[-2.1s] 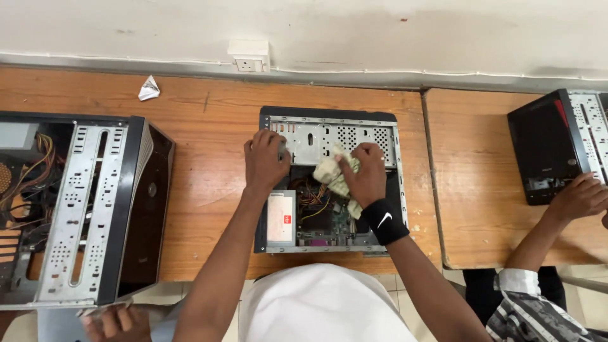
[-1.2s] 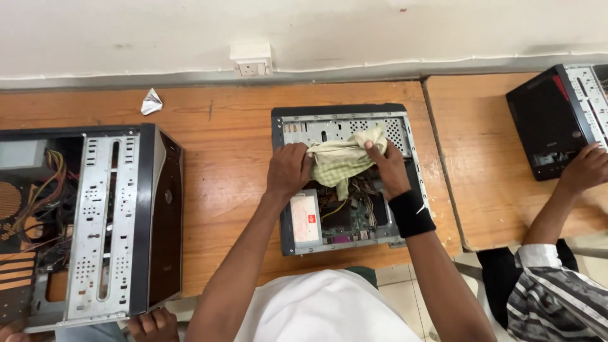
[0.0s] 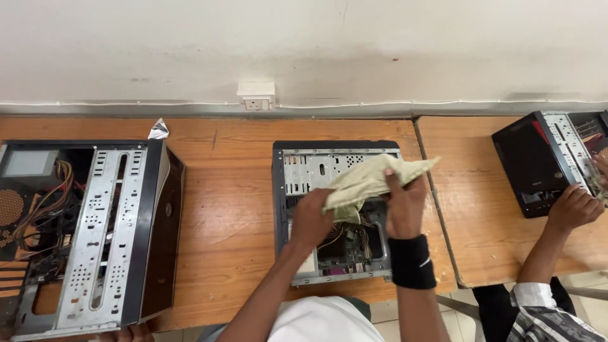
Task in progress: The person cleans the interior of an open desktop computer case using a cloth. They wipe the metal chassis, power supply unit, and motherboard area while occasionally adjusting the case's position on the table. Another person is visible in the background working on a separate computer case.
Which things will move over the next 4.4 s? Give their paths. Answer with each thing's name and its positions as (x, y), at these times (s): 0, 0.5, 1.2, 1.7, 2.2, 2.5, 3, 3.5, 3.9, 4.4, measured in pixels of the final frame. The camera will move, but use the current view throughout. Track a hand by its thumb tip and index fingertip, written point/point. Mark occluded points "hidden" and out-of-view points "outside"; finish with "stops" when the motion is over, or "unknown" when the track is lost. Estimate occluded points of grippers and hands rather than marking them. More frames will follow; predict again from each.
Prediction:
pale green checked cloth: (366, 181) (350, 169) (345, 161) (333, 177) (337, 178) (354, 178) (347, 175) (375, 174) (363, 175) (358, 172)
left hand: (336, 212)/(337, 191) (292, 143)/(302, 127) (290, 129)/(302, 116) (280, 189)/(292, 176) (291, 176)/(284, 161) (292, 175)/(289, 161) (287, 176)/(281, 158) stops
right hand: (386, 170)/(391, 166) (419, 135)/(434, 124) (417, 125)/(414, 126) (387, 187)/(389, 196) (310, 172)/(337, 160) (335, 177)/(357, 157) (328, 169)/(352, 155) (363, 172)/(371, 156) (348, 171)/(363, 157) (344, 177)/(351, 159)

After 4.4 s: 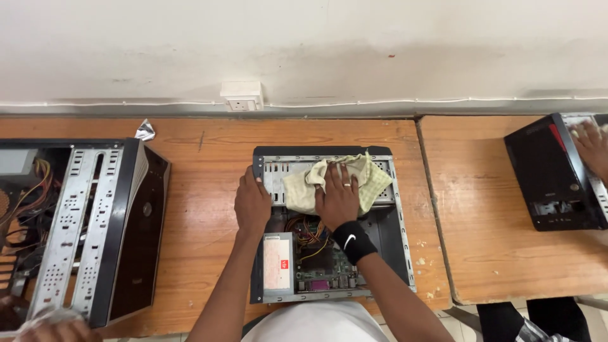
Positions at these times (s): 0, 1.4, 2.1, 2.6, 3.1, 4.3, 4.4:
pale green checked cloth: (336, 182) (333, 174) (365, 185) (374, 194) (399, 191) (363, 230) (346, 232)
right hand: (321, 188)/(330, 168) (316, 176)/(328, 156) (379, 184)/(392, 166) (390, 191)/(395, 181) (396, 190)/(404, 180) (379, 224)/(371, 217) (358, 224)/(352, 222)

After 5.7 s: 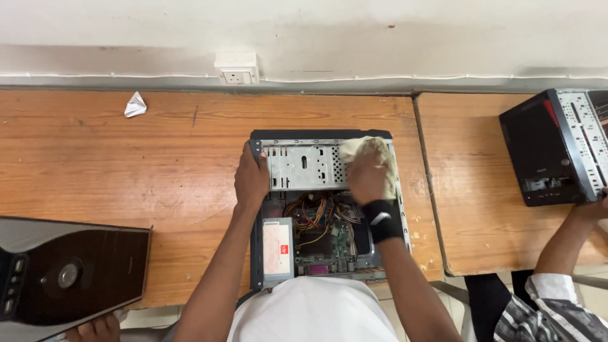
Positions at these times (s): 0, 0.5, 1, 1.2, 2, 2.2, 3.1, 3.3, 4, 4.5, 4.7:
pale green checked cloth: (367, 158) (335, 165) (331, 168) (302, 167) (311, 167) (354, 165) (371, 157) (362, 164) (369, 175) stops
left hand: (263, 154)/(246, 142) (263, 155)/(247, 143) (264, 154)/(248, 142) (263, 153)/(248, 140) (264, 154)/(249, 141) (270, 157)/(260, 134) (274, 160)/(264, 137) stops
right hand: (355, 164)/(362, 155) (312, 173)/(316, 154) (306, 174)/(314, 150) (276, 188)/(277, 176) (286, 184)/(288, 165) (334, 170)/(341, 150) (362, 161)/(371, 148) (334, 162)/(356, 148) (360, 171)/(365, 169) (358, 165)/(366, 165) (365, 164)/(369, 169)

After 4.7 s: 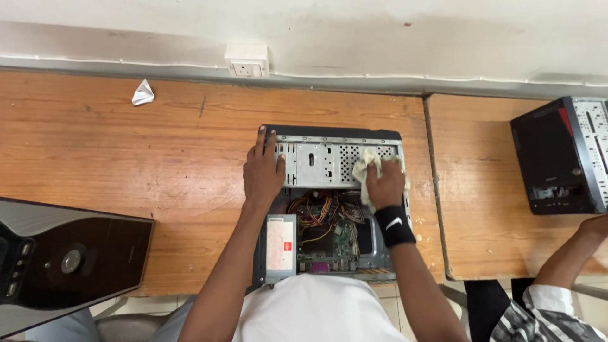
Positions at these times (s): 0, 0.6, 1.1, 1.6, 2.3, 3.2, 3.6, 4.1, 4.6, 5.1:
pale green checked cloth: (376, 173) (315, 163) (361, 166) (343, 169) (331, 164) (342, 164) (390, 155) (324, 154) (336, 148) (349, 164)
left hand: (280, 157)/(272, 133) (274, 158)/(268, 133) (265, 152)/(259, 133) (263, 152)/(256, 133) (264, 154)/(256, 134) (263, 156)/(255, 133) (265, 155)/(257, 135) (260, 152)/(256, 138) (259, 150)/(256, 140) (259, 152)/(258, 143)
right hand: (372, 164)/(376, 170) (289, 181)/(287, 158) (335, 165)/(355, 149) (312, 167)/(332, 150) (303, 166)/(316, 147) (332, 171)/(326, 152) (368, 156)/(383, 140) (303, 160)/(304, 146) (312, 151)/(321, 139) (322, 176)/(332, 152)

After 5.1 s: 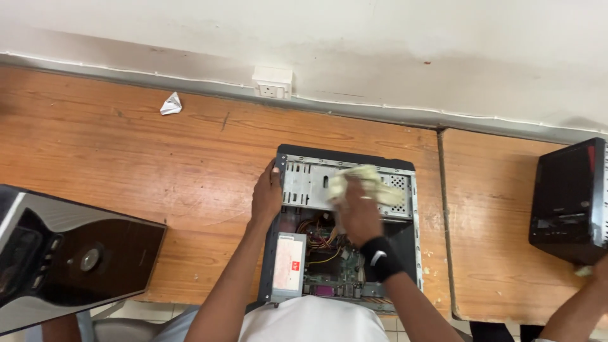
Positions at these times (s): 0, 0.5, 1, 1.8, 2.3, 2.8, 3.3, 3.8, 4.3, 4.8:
pale green checked cloth: (362, 188) (365, 186) (370, 196) (322, 178) (365, 182) (379, 185) (381, 180) (381, 180) (384, 180) (329, 174)
left hand: (276, 169)/(275, 159) (276, 168)/(276, 160) (276, 164)/(275, 156) (276, 162)/(271, 152) (279, 164)/(276, 154) (283, 171)/(282, 149) (286, 174)/(281, 151) (287, 172)/(283, 149) (287, 173)/(284, 149) (289, 172)/(287, 152)
right hand: (335, 198)/(346, 175) (340, 186)/(352, 173) (351, 201)/(363, 183) (299, 190)/(308, 170) (336, 185)/(351, 169) (355, 196)/(364, 175) (360, 189)/(369, 172) (361, 187)/(372, 168) (363, 185)/(375, 169) (309, 189)/(316, 172)

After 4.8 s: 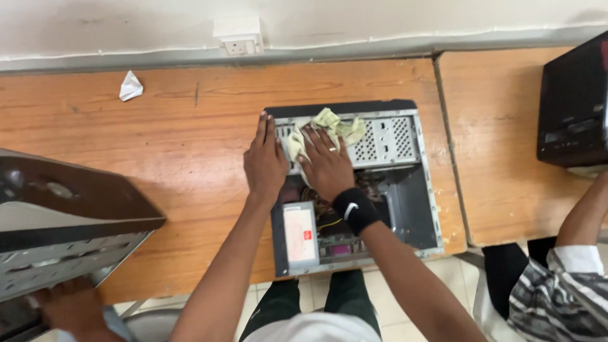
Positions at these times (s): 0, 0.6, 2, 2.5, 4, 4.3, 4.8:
pale green checked cloth: (324, 134) (359, 145) (393, 97) (403, 200) (398, 150) (419, 206) (348, 267)
left hand: (277, 141)/(270, 118) (299, 144)/(282, 119) (307, 143)/(295, 109) (307, 144)/(293, 111) (305, 142)/(288, 124) (306, 140)/(289, 122) (295, 134)/(284, 118)
right hand: (304, 156)/(308, 135) (347, 168)/(347, 145) (391, 84)/(396, 73) (407, 208)/(407, 191) (397, 150)/(396, 124) (432, 217)/(414, 203) (335, 279)/(335, 272)

